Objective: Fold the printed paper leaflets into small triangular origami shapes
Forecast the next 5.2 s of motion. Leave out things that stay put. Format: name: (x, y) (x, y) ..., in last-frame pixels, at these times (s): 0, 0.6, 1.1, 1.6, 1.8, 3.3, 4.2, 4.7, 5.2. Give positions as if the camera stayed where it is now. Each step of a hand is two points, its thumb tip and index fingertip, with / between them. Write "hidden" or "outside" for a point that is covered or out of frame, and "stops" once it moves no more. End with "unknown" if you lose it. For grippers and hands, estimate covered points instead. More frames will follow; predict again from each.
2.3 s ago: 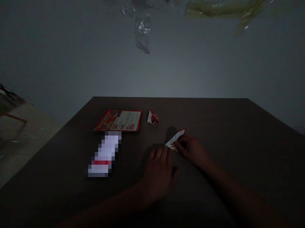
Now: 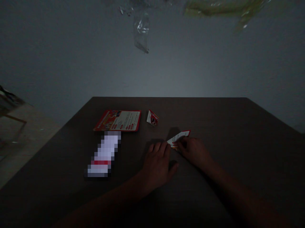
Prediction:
left hand: (178, 164)/(173, 147) (176, 161)/(169, 146) (177, 161)/(169, 147) (178, 163)/(174, 149) (178, 164)/(173, 150) (177, 162)/(176, 147) (181, 167)/(183, 151) (176, 160)/(177, 148) (175, 160)/(175, 147)
right hand: (179, 143)/(180, 147) (179, 143)/(180, 147) (179, 143)/(181, 147) (179, 143)/(181, 147) (179, 143)/(180, 147) (180, 141)/(180, 146) (179, 141)/(180, 146) (178, 145)/(181, 147) (185, 153)/(184, 152)

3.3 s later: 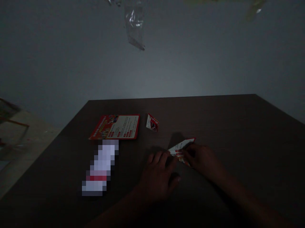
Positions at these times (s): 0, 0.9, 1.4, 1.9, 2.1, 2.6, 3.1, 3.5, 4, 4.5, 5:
partly folded printed leaflet: (181, 154) (182, 155) (181, 154) (182, 155) (182, 156) (181, 158) (178, 163) (178, 163) (175, 161) stops
left hand: (181, 178)/(179, 159) (185, 183)/(188, 164) (179, 175)/(180, 160) (179, 175)/(179, 159) (178, 175)/(179, 159) (177, 172)/(176, 160) (176, 173)/(175, 159) (175, 171)/(175, 158) (168, 165)/(174, 156) (168, 166)/(178, 159) (172, 168)/(178, 156)
right hand: (184, 151)/(184, 156) (183, 152)/(184, 156) (182, 155)/(185, 157) (189, 165)/(188, 164) (194, 168)/(192, 167) (196, 154)/(205, 155) (183, 160)/(179, 150) (185, 156)/(180, 149) (186, 157)/(182, 156) (181, 159)/(177, 156) (179, 160)/(175, 155)

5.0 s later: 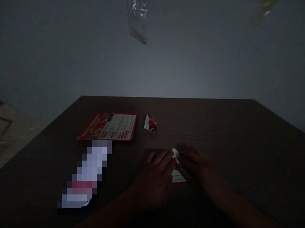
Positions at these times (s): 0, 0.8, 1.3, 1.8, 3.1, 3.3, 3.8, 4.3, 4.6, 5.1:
left hand: (173, 178)/(179, 163) (179, 189)/(179, 163) (176, 179)/(177, 172) (174, 176)/(176, 174) (174, 170)/(175, 167) (173, 170)/(173, 168) (172, 170)/(166, 168) (169, 169)/(160, 169) (168, 171)/(158, 169) (169, 170)/(167, 168)
right hand: (181, 168)/(176, 161) (184, 184)/(176, 157) (185, 184)/(176, 158) (186, 186)/(177, 158) (181, 171)/(180, 174) (181, 171)/(180, 174) (181, 170)/(182, 171) (183, 169)/(182, 167) (184, 169)/(184, 169) (185, 171)/(188, 175)

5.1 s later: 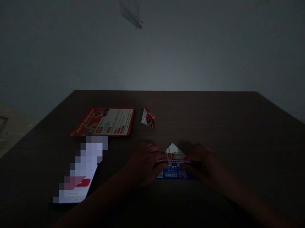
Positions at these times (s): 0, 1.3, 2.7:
left hand: (167, 165)/(165, 163) (172, 165)/(157, 162) (153, 164)/(145, 163)
right hand: (183, 166)/(186, 169) (180, 164)/(185, 165) (196, 162)/(198, 164)

